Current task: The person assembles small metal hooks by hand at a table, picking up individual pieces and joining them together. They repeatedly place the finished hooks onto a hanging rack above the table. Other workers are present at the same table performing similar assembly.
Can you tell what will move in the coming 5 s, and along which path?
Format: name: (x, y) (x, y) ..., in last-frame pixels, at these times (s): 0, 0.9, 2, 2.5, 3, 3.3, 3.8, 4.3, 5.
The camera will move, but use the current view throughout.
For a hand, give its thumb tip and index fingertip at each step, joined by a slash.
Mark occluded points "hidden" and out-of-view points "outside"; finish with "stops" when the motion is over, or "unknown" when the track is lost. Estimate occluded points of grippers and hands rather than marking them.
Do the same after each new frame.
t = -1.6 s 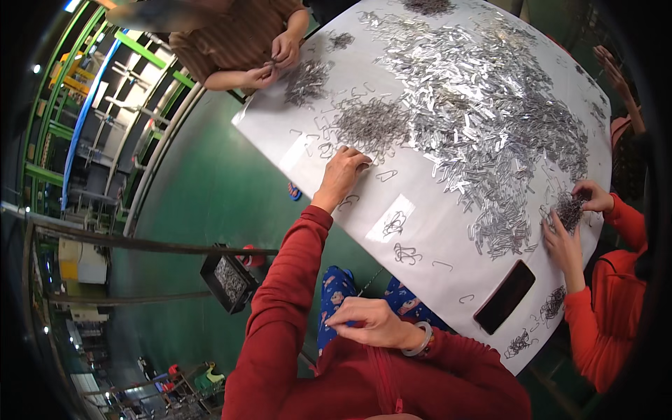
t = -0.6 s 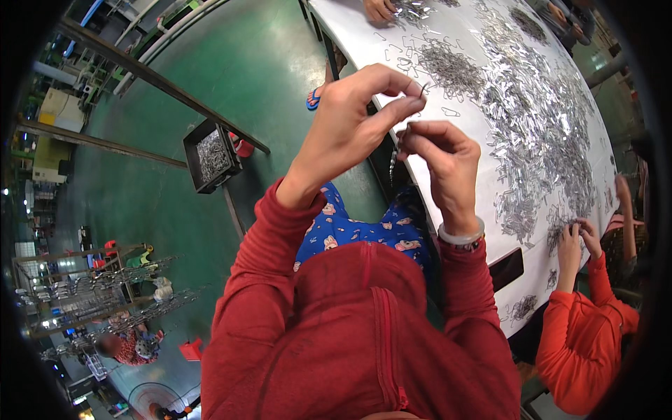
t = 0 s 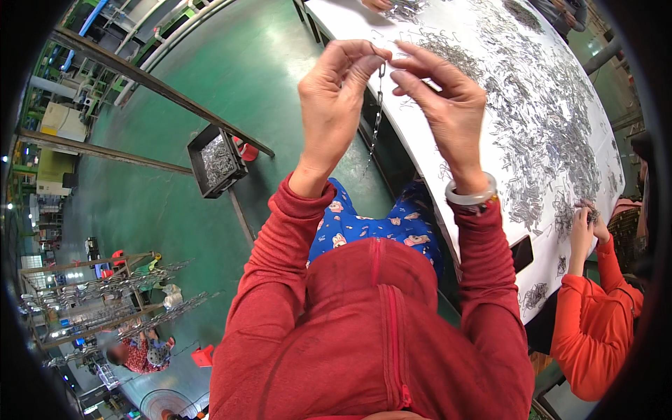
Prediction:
chain of metal hooks and clips: (378, 110) (294, 49) (330, 32) (365, 166) (357, 184) (366, 183) (354, 195) (410, 165) (382, 171)
left hand: (375, 57)/(375, 50) outside (292, 9)/(298, 6) (368, 143)/(368, 140) (373, 167)/(373, 162) (398, 116)/(399, 115) (442, 109)/(439, 108) (411, 154)/(411, 145) (403, 113)/(394, 112)
right hand: (395, 78)/(397, 46) (519, 206)/(518, 194) (435, 81)/(436, 79) (381, 127)/(380, 112) (389, 158)/(389, 147) (387, 170)/(388, 157) (399, 172)/(399, 159) (414, 158)/(415, 147) (412, 112)/(410, 101)

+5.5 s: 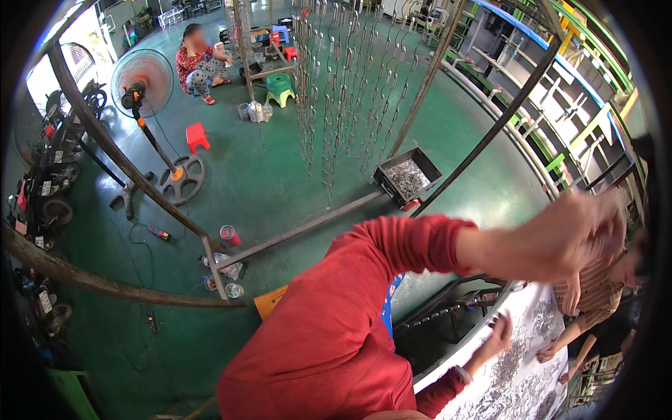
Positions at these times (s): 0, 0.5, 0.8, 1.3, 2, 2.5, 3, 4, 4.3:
chain of metal hooks and clips: (452, 308) (357, 165) (261, 143) (235, 50) (259, 99) hidden hidden hidden hidden
right hand: (497, 319)/(502, 311) (429, 339)/(433, 331) (429, 340)/(433, 332) (425, 333)/(430, 327) (429, 332)/(432, 325) (432, 333)/(434, 325) (434, 330)/(444, 322) outside/(439, 419) (442, 418)/(445, 417)

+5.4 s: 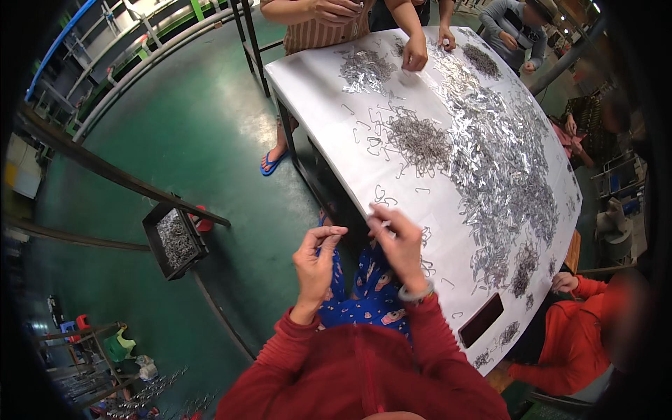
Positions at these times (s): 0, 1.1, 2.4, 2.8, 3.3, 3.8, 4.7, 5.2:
left hand: (336, 235)/(337, 231) (312, 240)/(314, 236) (358, 266)/(361, 265) (377, 279)/(379, 274) (358, 257)/(360, 245) (414, 191)/(415, 188) (398, 276)/(397, 274) (379, 276)/(379, 273)
right hand: (372, 220)/(373, 204) (404, 204)/(400, 186) (441, 260)/(439, 250) (394, 278)/(396, 261) (386, 271)/(387, 260) (388, 281)/(389, 272) (395, 288)/(400, 278) (471, 276)/(473, 267)

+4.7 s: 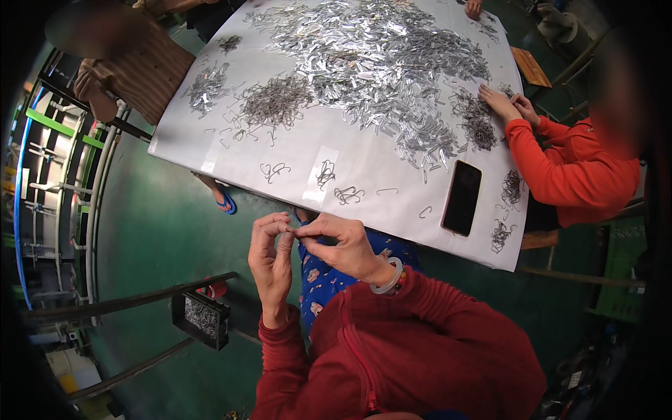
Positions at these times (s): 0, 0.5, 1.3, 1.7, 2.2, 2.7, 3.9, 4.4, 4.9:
chain of metal hooks and clips: (293, 231) (287, 242) (302, 233) (301, 232) (302, 239) (296, 235) (294, 238) (307, 232) (304, 234)
flat silver metal clip: hidden (406, 159) (298, 226) hidden hidden hidden hidden hidden hidden
flat silver metal clip: hidden hidden hidden hidden hidden hidden (413, 144) (303, 224) hidden
left hand: (290, 230)/(289, 229) (276, 241)/(276, 239) (301, 238)/(299, 234) (267, 194)/(267, 189) (261, 142)/(260, 141) (288, 235)/(284, 232) (286, 244)/(282, 241) (305, 237)/(301, 231) (280, 227)/(261, 216)
right hand: (305, 240)/(297, 230) (412, 167)/(407, 158) (306, 231)/(296, 217) (305, 233)/(298, 223) (307, 242)/(299, 232) (304, 237)/(297, 227) (416, 147)/(412, 140) (310, 226)/(304, 213) (308, 234)/(302, 227)

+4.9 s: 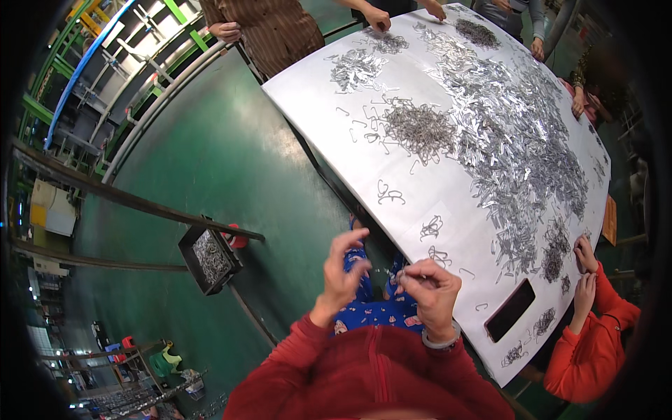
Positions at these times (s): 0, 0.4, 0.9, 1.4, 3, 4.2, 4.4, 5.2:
chain of metal hooks and clips: (399, 277) (390, 286) (390, 309) (378, 335) (383, 268) (383, 268) (388, 269) (404, 268)
flat silver metal clip: hidden hidden hidden hidden hidden (495, 240) (483, 231) (408, 261)
left hand: (374, 253)/(363, 233) (365, 138)/(365, 132) (400, 166)/(399, 163) (424, 217)/(425, 214) (378, 266)/(379, 261) (374, 267)/(375, 261) (380, 267)/(382, 261) (393, 270)/(392, 265)
right hand: (402, 279)/(402, 271) (397, 298)/(399, 288) (393, 314)/(395, 308) (384, 335)/(386, 331) (387, 274)/(388, 262) (496, 245)/(495, 236) (482, 241)/(481, 228) (408, 269)/(411, 255)

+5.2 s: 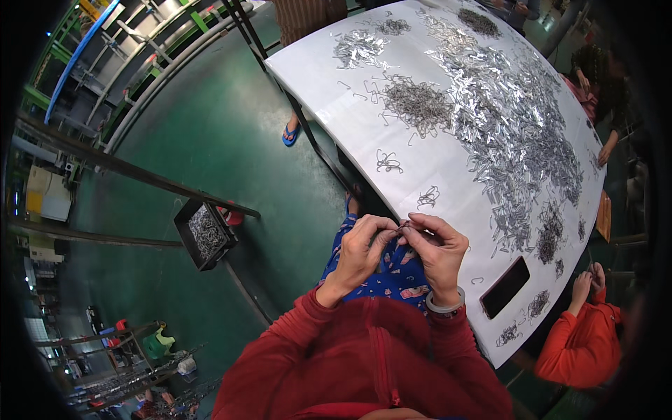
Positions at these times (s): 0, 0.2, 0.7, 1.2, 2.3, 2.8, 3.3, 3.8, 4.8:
chain of metal hooks and clips: (402, 230) (395, 230) (384, 236) (377, 230) hidden (359, 224) (367, 217) (390, 218) (394, 229)
flat silver metal clip: hidden hidden hidden hidden hidden hidden (483, 187) (407, 198) hidden
left hand: (391, 233)/(390, 228) (386, 233)/(386, 223) (379, 121)/(383, 118) (382, 124)/(379, 119) (377, 179)/(377, 169) (352, 222)/(355, 219) (358, 215)/(359, 211) (384, 218)/(386, 213) (408, 138)/(408, 137)
right hand: (406, 230)/(409, 216) (400, 228)/(404, 216) (390, 236)/(389, 225) (403, 213)/(403, 202) (381, 185)/(374, 181) (467, 203)/(470, 185) (487, 194)/(484, 192) (415, 204)/(412, 194) (401, 224)/(400, 217)

